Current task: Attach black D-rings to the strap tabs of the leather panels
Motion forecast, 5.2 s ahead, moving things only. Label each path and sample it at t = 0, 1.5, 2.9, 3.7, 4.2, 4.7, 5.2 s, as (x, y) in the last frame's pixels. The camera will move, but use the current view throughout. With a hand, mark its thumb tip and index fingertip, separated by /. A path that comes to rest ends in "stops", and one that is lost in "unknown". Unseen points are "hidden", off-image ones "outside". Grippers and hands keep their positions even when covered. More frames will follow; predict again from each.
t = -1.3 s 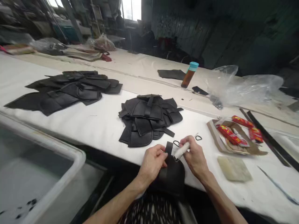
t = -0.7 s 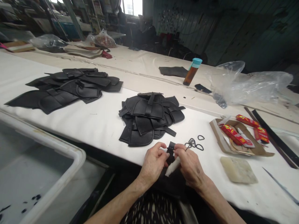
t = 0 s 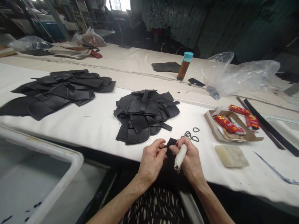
white-handled awl: (181, 156) (174, 180) (185, 189) (187, 172) (198, 198) (178, 164) (216, 177)
black leather panel with strap tab: (170, 169) (165, 160) (165, 158) (168, 151) (171, 158) (164, 160) (165, 160)
left hand: (166, 149)/(167, 144) (171, 163)/(174, 174) (170, 161)/(178, 163) (168, 156)/(171, 155) (166, 164)/(171, 169) (166, 160)/(166, 167) (166, 156)/(165, 162)
right hand: (173, 146)/(181, 150) (173, 168)/(179, 177) (177, 171)/(182, 180) (181, 158)/(188, 165) (188, 174)/(194, 184) (178, 153)/(182, 159) (200, 165)/(203, 157)

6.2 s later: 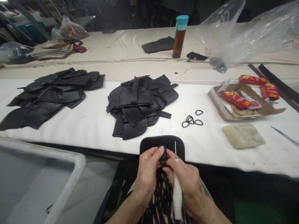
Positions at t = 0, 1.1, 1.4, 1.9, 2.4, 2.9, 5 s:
white-handled awl: (178, 187) (178, 195) (177, 191) (176, 190) (188, 194) (213, 192) outside
black leather panel with strap tab: (163, 148) (163, 149) (163, 149) (163, 148) (164, 149) (166, 151) (171, 145)
left hand: (165, 147)/(166, 155) (165, 149)/(162, 156) (164, 149)/(161, 155) (166, 150)/(164, 153) (166, 150)/(166, 155) (167, 151)/(165, 156) (174, 150)/(170, 147)
right hand: (169, 168)/(165, 163) (165, 177)/(167, 175) (164, 175)/(167, 171) (163, 175)/(166, 170) (173, 178)/(173, 172) (192, 190)/(188, 166) (287, 142)/(283, 153)

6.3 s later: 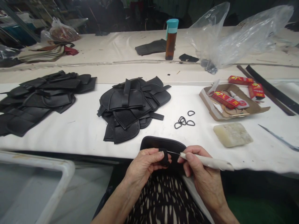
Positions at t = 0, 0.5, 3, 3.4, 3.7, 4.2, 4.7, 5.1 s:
white-handled awl: (203, 161) (207, 175) hidden (220, 168) (191, 140) (180, 130) (184, 133) (182, 132)
black leather panel with strap tab: (126, 98) (126, 98) (126, 98) (124, 101) (131, 106) (158, 160) (161, 159) (169, 164)
black D-ring: (178, 125) (178, 125) (178, 125) (178, 125) (178, 125) (178, 128) (179, 131) (178, 133)
left hand: (166, 153)/(168, 155) (164, 152)/(166, 155) (85, 82)/(84, 83) (129, 90)/(127, 89) (135, 97)/(133, 100) (162, 141)/(160, 149) (163, 141)/(163, 149) (167, 145)/(167, 151)
right hand: (187, 153)/(185, 159) (187, 166)/(187, 170) unknown

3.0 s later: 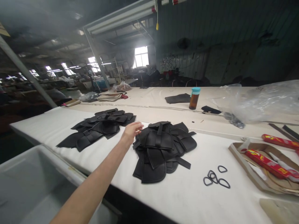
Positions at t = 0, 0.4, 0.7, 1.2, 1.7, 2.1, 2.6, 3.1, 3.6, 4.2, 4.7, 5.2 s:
white-handled awl: hidden outside (233, 205) (215, 186) (220, 193) (218, 191) (228, 199) (217, 205) (214, 217) (222, 208) (223, 203) outside
black leather panel with strap tab: (158, 139) (158, 139) (166, 145) (190, 221) (194, 222) outside outside outside outside outside (200, 214) (195, 209)
black D-ring: (207, 181) (207, 181) (207, 181) (210, 185) (213, 188) (213, 190) (211, 186) (204, 184) (200, 194) (200, 195) hidden hidden
left hand: (142, 123)/(141, 123) (165, 131)/(163, 130) (173, 140)/(169, 141) (195, 194)/(194, 205) (197, 194)/(198, 205) (202, 201)/(202, 211) (200, 200)/(202, 209) (200, 200)/(201, 210) (198, 198)/(200, 196) (198, 196)/(200, 192) (190, 197)/(199, 223) (197, 204)/(201, 217)

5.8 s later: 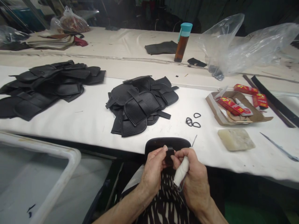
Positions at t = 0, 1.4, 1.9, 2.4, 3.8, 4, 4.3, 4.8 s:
white-handled awl: (183, 169) (196, 166) (198, 160) (201, 162) outside outside (293, 157) (288, 155)
black leather panel with strap tab: (168, 149) (168, 151) (171, 154) (168, 150) (165, 139) stops
left hand: (168, 146)/(174, 154) (171, 148)/(176, 157) (170, 153)/(175, 163) (171, 150)/(174, 156) (166, 143)/(168, 144) (165, 142)/(166, 142) stops
right hand: (175, 158)/(177, 160) (186, 153)/(188, 153) (185, 147)/(190, 150) (186, 146)/(191, 150) (281, 153)/(276, 159) (282, 144)/(277, 155) (265, 139)/(267, 151) (264, 139)/(265, 151)

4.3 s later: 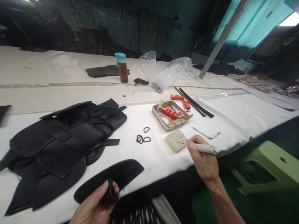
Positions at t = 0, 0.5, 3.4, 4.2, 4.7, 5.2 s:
white-handled awl: (202, 148) (200, 147) hidden hidden (157, 156) (138, 143)
black leather panel with strap tab: (110, 180) (111, 179) (103, 188) hidden hidden hidden
black leather panel with strap tab: (67, 144) (67, 144) (67, 144) (60, 154) (79, 156) (120, 182)
left hand: (112, 184)/(112, 184) (112, 184)/(113, 184) (99, 193)/(104, 197) (43, 136)/(29, 149) (82, 138)/(76, 144) (117, 160)/(117, 165)

